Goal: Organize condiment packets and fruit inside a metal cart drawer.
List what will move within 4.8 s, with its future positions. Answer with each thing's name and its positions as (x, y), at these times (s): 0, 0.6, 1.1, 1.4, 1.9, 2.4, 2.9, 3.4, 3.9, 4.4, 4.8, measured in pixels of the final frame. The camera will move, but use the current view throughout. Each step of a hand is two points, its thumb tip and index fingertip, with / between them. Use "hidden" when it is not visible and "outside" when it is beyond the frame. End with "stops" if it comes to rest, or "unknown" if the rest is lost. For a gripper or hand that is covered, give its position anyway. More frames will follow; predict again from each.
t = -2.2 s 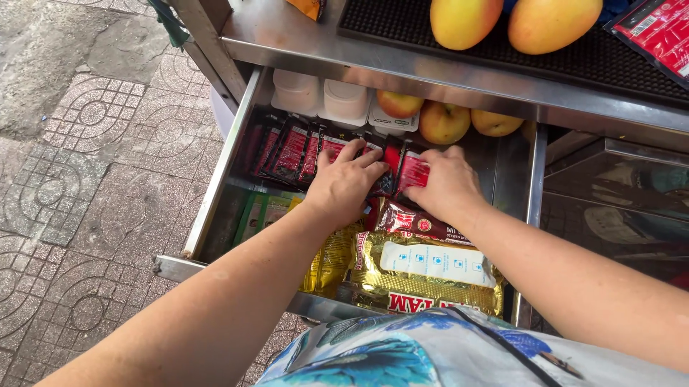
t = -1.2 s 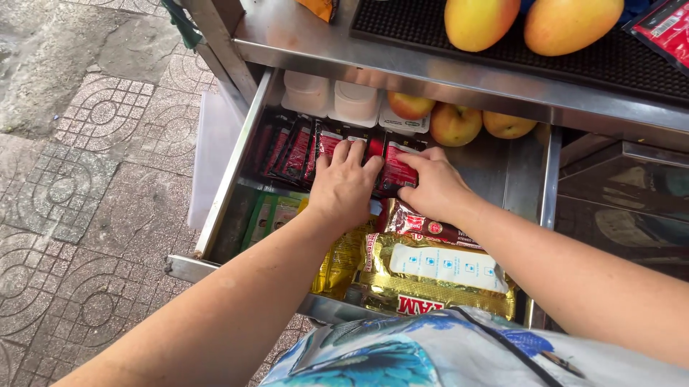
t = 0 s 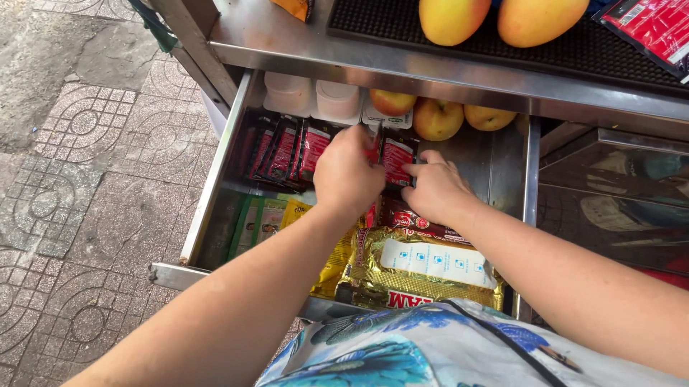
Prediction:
red and black sachet: (372, 148) (373, 169) (375, 160) (383, 158) (389, 162) (386, 166) (387, 160) (387, 157) (387, 157) (387, 157) hidden
left hand: (375, 167)/(367, 146) (357, 167)/(351, 152) (368, 181)/(363, 165) (372, 188)/(372, 171) (355, 193)/(347, 157) (360, 208)/(351, 163) (360, 193)/(352, 154) (382, 183)/(384, 149) (474, 120)/(492, 107) (644, 70)/(666, 29) (625, 53)/outside
right hand: (406, 194)/(406, 167) (401, 193)/(395, 174) (389, 162)/(396, 160) (399, 157)/(408, 149) (397, 169)/(411, 147) (383, 201)/(392, 152) (382, 183)/(399, 149) (419, 157)/(434, 158) (545, 89)/(545, 84) outside outside

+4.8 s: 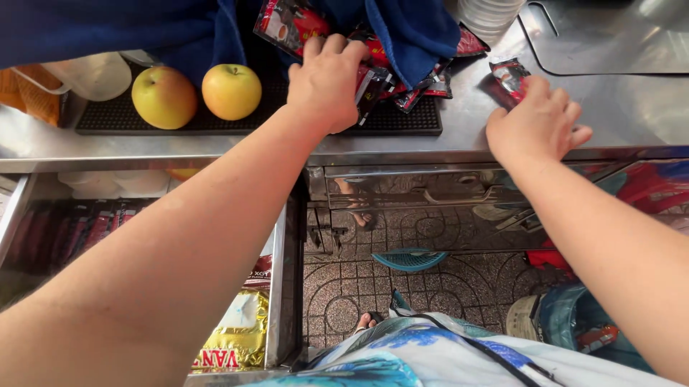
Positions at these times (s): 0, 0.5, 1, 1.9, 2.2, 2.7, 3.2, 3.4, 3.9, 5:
red and black sachet: (368, 86) (375, 56) (385, 104) (284, 181) (197, 215) (209, 226) hidden hidden hidden hidden
red and black sachet: (512, 83) (494, 82) (458, 107) (292, 209) (199, 235) (214, 237) (217, 247) (206, 250) (163, 258) (163, 258)
red and black sachet: (374, 48) (374, 48) (374, 48) (374, 48) (374, 48) (374, 48) (374, 48) (374, 48) (349, 69) (351, 82)
left hand: (343, 104)/(363, 54) (365, 62)/(353, 53) (386, 71)/(386, 71) (300, 191)/(299, 174) (213, 229)/(204, 209) (223, 233)/(193, 215) (210, 219)/(182, 203) (215, 207)/(200, 194) (215, 190)/(207, 183) (221, 184)/(220, 180)
right hand: (502, 113)/(530, 84) (512, 103)/(508, 105) (499, 58)/(497, 59) (311, 162)/(313, 150) (274, 202)/(267, 189) (277, 213)/(269, 210) (369, 94)/(355, 86) (383, 82)/(384, 63) (346, 105)/(369, 54) (420, 7)/outside

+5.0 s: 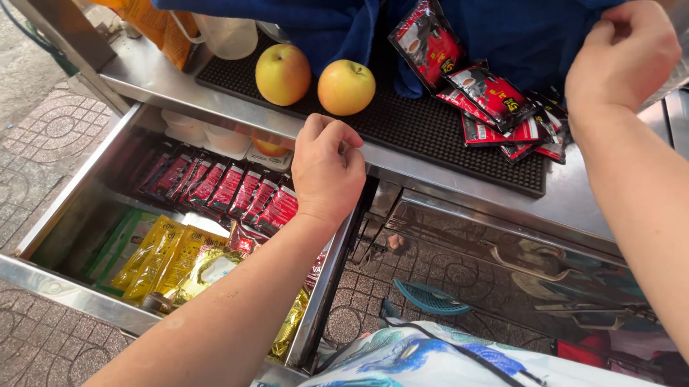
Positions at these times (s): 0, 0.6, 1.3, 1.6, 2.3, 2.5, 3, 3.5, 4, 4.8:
red and black sachet: (428, 44) (439, 32) (470, 63) (478, 95) (456, 137) (456, 141) (435, 136) (372, 138) (331, 172) (320, 186)
red and black sachet: (492, 96) (490, 87) (517, 89) (515, 95) (539, 93) (526, 116) (479, 134) (399, 157) (356, 193) (339, 198)
blue cloth: (474, 30) (486, 43) stops
left hand: (350, 151)/(353, 148) (467, 94)/(443, 46) (463, 69)/(464, 29) (464, 117)/(471, 118) (456, 137)/(451, 115) (456, 148)/(428, 94) (439, 125)/(429, 110) (398, 160)/(376, 117) (349, 192)/(348, 171) (333, 199)/(318, 183)
right hand: (610, 43)/(610, 33) (489, 105)/(515, 84) (511, 111)/(540, 91) (511, 113)/(537, 96) (590, 62)/(584, 69) (563, 76)/(549, 90) (490, 102)/(489, 103) (422, 125)/(421, 130) (416, 131)/(411, 133) (391, 161)/(380, 156)

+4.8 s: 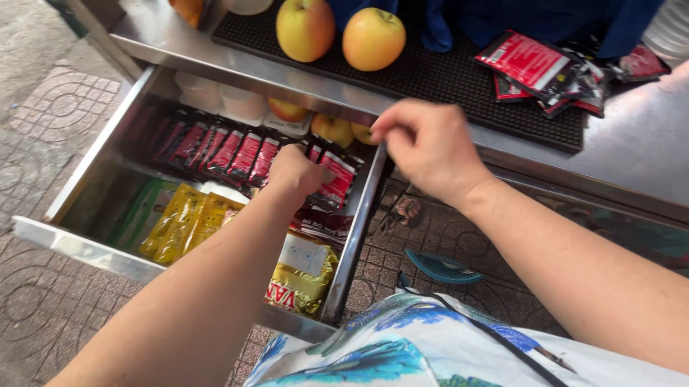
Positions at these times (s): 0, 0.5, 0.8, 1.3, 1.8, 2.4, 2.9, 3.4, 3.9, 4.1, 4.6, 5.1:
red and black sachet: (337, 178) (340, 187) (342, 187) (346, 188) (350, 188) hidden hidden hidden hidden hidden hidden hidden
red and black sachet: (527, 61) (512, 60) (519, 62) (461, 110) (336, 143) (349, 180) hidden hidden hidden hidden hidden hidden
red and black sachet: hidden hidden hidden (565, 71) (565, 71) (523, 80) (545, 79) (566, 77) (551, 83) (541, 67) (422, 114) (322, 151)
left hand: (331, 179)/(316, 164) (326, 158)/(310, 140) (361, 145)/(351, 142) (361, 110)/(385, 139) (337, 153)/(336, 145) (339, 194)/(332, 175) (352, 154)/(342, 147) (366, 144)/(366, 137) (364, 144)/(353, 152) (370, 148)/(359, 162) (348, 125)/(350, 161) (325, 159)/(321, 156)
right hand: (386, 136)/(376, 131) (496, 92)/(542, 58) (511, 96)/(539, 69) (498, 108)/(498, 81) (471, 83)/(467, 66) (516, 101)/(562, 69) (538, 96)/(618, 57) (582, 82)/(622, 48) (587, 76)/(609, 55) (579, 65)/(597, 45) (453, 95)/(460, 74) (409, 101)/(408, 93)

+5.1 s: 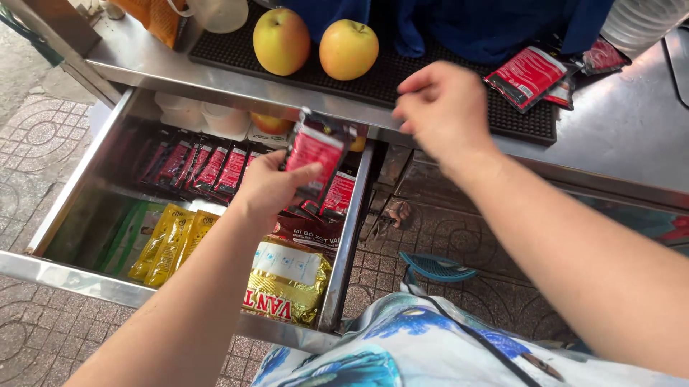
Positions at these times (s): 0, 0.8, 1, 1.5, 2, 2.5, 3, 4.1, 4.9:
red and black sachet: (317, 157) (341, 179) (346, 180) hidden hidden hidden hidden hidden hidden
red and black sachet: (527, 77) (531, 75) (531, 73) (528, 73) (471, 85) (466, 93) (458, 90) (429, 143) (280, 193)
red and black sachet: (601, 57) (601, 57) (601, 57) (601, 57) (601, 57) (597, 52) (557, 85) (487, 126) (317, 185)
red and black sachet with gold logo: (560, 92) hidden hidden hidden (503, 103) (497, 103) (490, 104) hidden (342, 149)
left hand: (319, 164)/(315, 161) (342, 190)/(337, 191) (346, 193)/(329, 187) (351, 123)/(347, 124) (482, 89)/(459, 77) (477, 102)/(463, 78) (464, 98)/(451, 79) (422, 145)/(420, 121) (289, 186)/(288, 171)
right hand: (402, 100)/(400, 92) (544, 94)/(551, 83) (533, 97)/(563, 76) (532, 89)/(573, 69) (511, 97)/(521, 60) (561, 88)/(570, 68) (564, 98)/(562, 103) (500, 110)/(510, 112) (336, 173)/(326, 164)

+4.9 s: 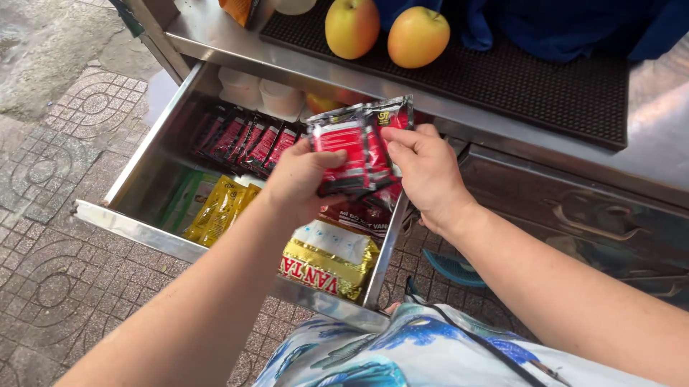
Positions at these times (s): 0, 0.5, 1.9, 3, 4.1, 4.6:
red and black sachet: (340, 154) (301, 143) (359, 162) (351, 165) (345, 170) (345, 170)
red and black sachet: (371, 154) (324, 151) hidden hidden hidden hidden
red and black sachet with gold logo: (395, 124) (379, 126) (365, 122) (369, 123) (366, 125) (360, 122)
left hand: (343, 153)/(341, 140) (309, 150)/(311, 130) (373, 185)/(363, 162) (368, 191)/(358, 172) (298, 141)/(234, 139) (266, 131)/(237, 166)
right hand: (391, 143)/(380, 136) (396, 159)/(378, 126) (377, 153)/(368, 140) (379, 156)/(370, 141) (377, 158)/(370, 147) (373, 154)/(364, 143)

